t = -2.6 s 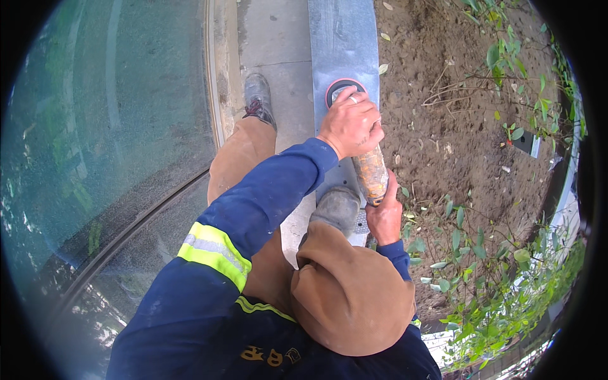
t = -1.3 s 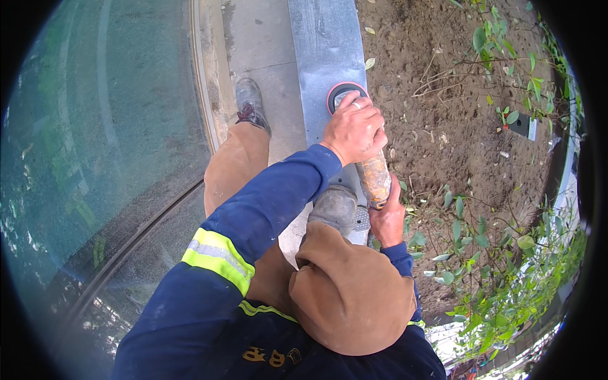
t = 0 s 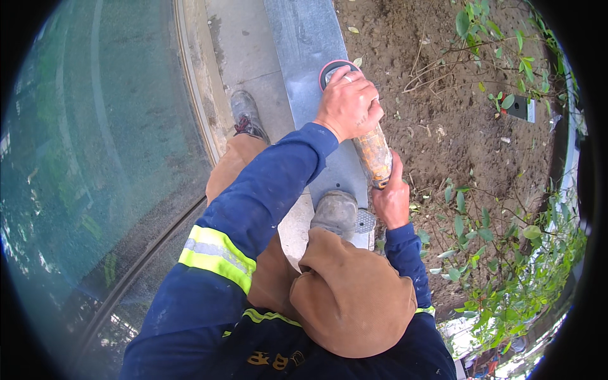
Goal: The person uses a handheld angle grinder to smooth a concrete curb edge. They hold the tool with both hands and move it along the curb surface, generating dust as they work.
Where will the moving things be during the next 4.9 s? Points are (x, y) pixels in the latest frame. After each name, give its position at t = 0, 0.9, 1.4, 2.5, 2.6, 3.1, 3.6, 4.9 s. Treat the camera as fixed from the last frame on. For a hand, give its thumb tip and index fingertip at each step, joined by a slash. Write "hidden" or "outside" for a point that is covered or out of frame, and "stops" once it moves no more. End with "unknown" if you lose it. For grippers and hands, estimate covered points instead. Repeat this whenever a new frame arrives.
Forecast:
worn orange angle grinder: (365, 128) (363, 126) (338, 129) (352, 121) (358, 123) (349, 131) (346, 133) (361, 146)
left hand: (375, 104)/(371, 100) (373, 99)/(371, 97) (344, 98)/(344, 97) (360, 92)/(360, 90) (368, 95)/(367, 93) (357, 102)/(358, 102) (353, 105)/(354, 103) (372, 121)/(372, 119)
right hand: (377, 185)/(393, 151) (376, 183)/(391, 148) (359, 185)/(370, 146) (367, 179)/(380, 143) (371, 181)/(385, 146) (365, 189)/(378, 153) (364, 190)/(375, 154) (370, 200)/(386, 168)

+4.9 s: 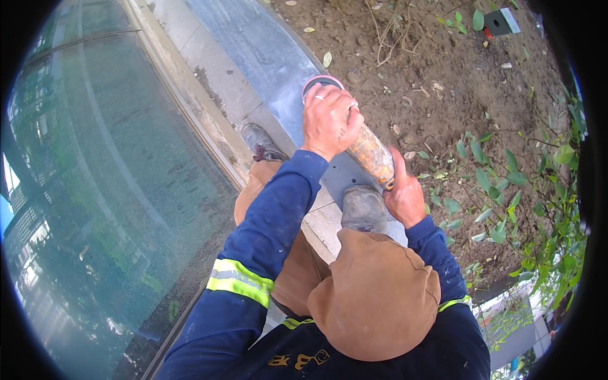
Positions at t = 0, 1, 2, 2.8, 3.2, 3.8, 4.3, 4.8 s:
worn orange angle grinder: (356, 136) (349, 135) (342, 143) (345, 146) (353, 135) (358, 141) (352, 154) (350, 139)
left hand: (353, 109)/(353, 106) (345, 110)/(344, 107) (335, 117)/(337, 113) (339, 120)/(342, 117) (350, 107)/(353, 104) (354, 115)/(356, 112) (347, 130)/(350, 127) (346, 114)/(348, 111)
right hand: (390, 185)/(393, 148) (384, 185)/(386, 146) (380, 192)/(379, 152) (381, 195)/(381, 156) (388, 187)/(390, 148) (390, 193)/(393, 154) (387, 202)/(388, 164) (387, 191)/(388, 152)

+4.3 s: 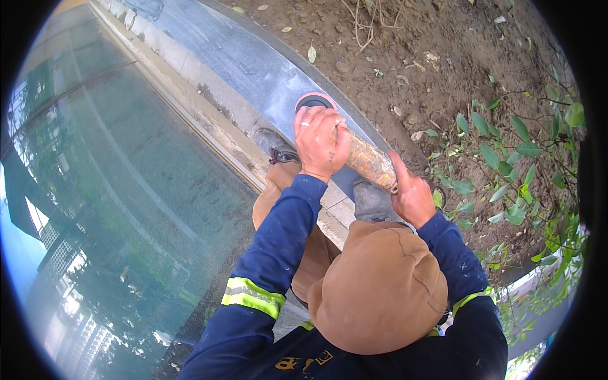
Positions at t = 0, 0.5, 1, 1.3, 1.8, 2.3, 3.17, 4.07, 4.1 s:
worn orange angle grinder: (351, 146) (347, 131) (354, 135) (336, 132) (345, 124) (354, 134) (353, 132) (348, 126) (346, 124)
left hand: (340, 124)/(343, 120) (335, 108)/(337, 104) (341, 111)/(344, 107) (324, 110)/(324, 105) (333, 100)/(334, 95) (341, 110)/(343, 106) (342, 109)/(345, 105) (336, 99)/(338, 97) (334, 98)/(336, 95)
right hand: (398, 189)/(392, 150) (397, 177)/(390, 137) (400, 181)/(394, 142) (389, 176)/(379, 136) (394, 171)/(387, 130) (398, 180)/(393, 140) (400, 180)/(394, 141) (395, 173)/(390, 132) (394, 172)/(388, 131)

